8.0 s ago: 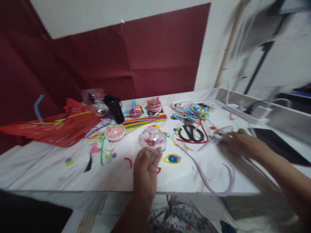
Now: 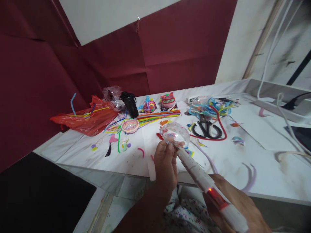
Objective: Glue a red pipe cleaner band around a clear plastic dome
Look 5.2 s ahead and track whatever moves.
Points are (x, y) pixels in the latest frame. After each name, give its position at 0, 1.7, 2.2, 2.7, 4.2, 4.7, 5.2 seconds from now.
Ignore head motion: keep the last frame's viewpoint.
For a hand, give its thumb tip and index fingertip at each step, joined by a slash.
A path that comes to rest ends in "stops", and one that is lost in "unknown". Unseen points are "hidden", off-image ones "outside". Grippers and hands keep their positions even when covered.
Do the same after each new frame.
left hand: (174, 143)/(174, 141) (172, 144)/(172, 141) (172, 143)/(172, 140) (172, 143)/(171, 140) (171, 142)/(169, 138) stops

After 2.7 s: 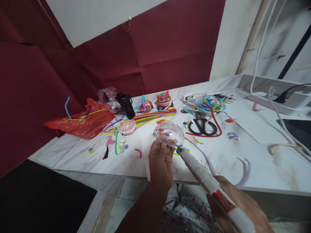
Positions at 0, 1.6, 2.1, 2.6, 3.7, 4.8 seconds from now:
clear plastic dome: (169, 134) (171, 133) (172, 134) (173, 133) (156, 132) (161, 135)
white hot glue gun: hidden hidden hidden (235, 183) hidden (247, 138)
long red pipe cleaner: (221, 133) (221, 133) (221, 133) (221, 133) (221, 133) (205, 130)
left hand: (166, 142)/(166, 140) (165, 141)/(164, 138) (164, 140)/(163, 138) (164, 139)/(163, 137) (150, 140)/(148, 138) (159, 141)/(162, 139)

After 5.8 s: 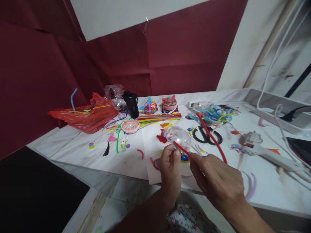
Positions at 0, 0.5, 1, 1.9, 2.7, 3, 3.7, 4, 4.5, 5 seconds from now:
clear plastic dome: (178, 138) (177, 139) (177, 138) (180, 143) (181, 144) (179, 145) (182, 144) (184, 146) (186, 147) (190, 149)
long red pipe cleaner: (221, 155) (219, 158) (220, 159) (225, 163) (229, 169) (229, 169) (217, 170) stops
left hand: (177, 150)/(180, 148) (178, 149)/(180, 147) (180, 150)/(180, 148) (174, 151)/(180, 154) (175, 149)/(178, 154) (172, 148)/(177, 150) (172, 145)/(176, 148) (173, 144)/(176, 146) stops
right hand: (192, 162)/(188, 156) (190, 164)/(181, 153) (192, 164)/(179, 151) (194, 169)/(179, 152) (195, 174)/(179, 157) (196, 175)/(187, 162) (205, 174)/(194, 163) (205, 174)/(197, 165) (207, 170)/(204, 170) (209, 167)/(208, 170)

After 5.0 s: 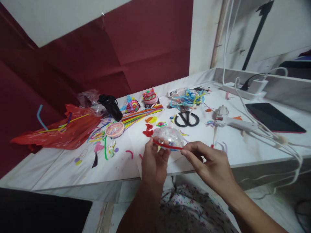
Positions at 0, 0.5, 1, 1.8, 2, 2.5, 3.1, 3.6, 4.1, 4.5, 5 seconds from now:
clear plastic dome: (168, 138) (169, 139) (170, 139) (175, 138) (174, 138) (172, 139) (173, 140) (183, 144) (190, 144) stops
long red pipe cleaner: (187, 151) (188, 150) (188, 151) (189, 151) (190, 150) (188, 150) (189, 152) (201, 159) (208, 160) stops
left hand: (153, 138)/(156, 138) (153, 139)/(156, 137) (154, 138)/(157, 135) (158, 139)/(161, 137) (158, 138)/(161, 137) (156, 138)/(159, 137) (158, 140)/(160, 139) (164, 142)/(167, 142) (169, 140)/(174, 141) (165, 139)/(174, 141) (168, 140)/(176, 143)
right hand: (184, 151)/(184, 154) (184, 150)/(186, 152) (184, 154)/(189, 151) (187, 154)/(194, 147) (188, 153)/(194, 144) (187, 154)/(192, 144) (189, 152)/(190, 132) (200, 157)/(195, 132) (206, 157)/(204, 134) stops

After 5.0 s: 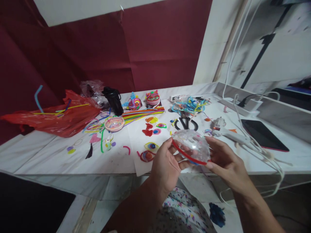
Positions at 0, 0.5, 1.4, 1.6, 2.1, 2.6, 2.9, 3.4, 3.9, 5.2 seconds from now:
clear plastic dome: (191, 146) (192, 143) (188, 137) (189, 136) (186, 137) (180, 136) (174, 133) (172, 132) (174, 134) (175, 136)
long red pipe cleaner: (205, 164) (204, 159) (199, 154) (200, 153) (196, 153) (190, 152) (190, 147) (185, 145) (188, 147) (188, 143)
left hand: (171, 139)/(179, 143) (176, 136)/(183, 141) (195, 147)/(187, 143) (195, 148)/(187, 142) (195, 151)/(186, 144) (187, 149)/(179, 143) (182, 145)/(173, 141) (180, 144)/(170, 140) (183, 147)/(173, 142) (185, 148)/(177, 144)
right hand: (204, 161)/(206, 140) (204, 158)/(206, 138) (204, 154)/(205, 136) (205, 154)/(207, 152) (200, 153)/(201, 156) (193, 152)/(196, 154) (199, 147)/(195, 145) (193, 144)/(194, 141) (191, 144)/(206, 137) (194, 148)/(188, 142)

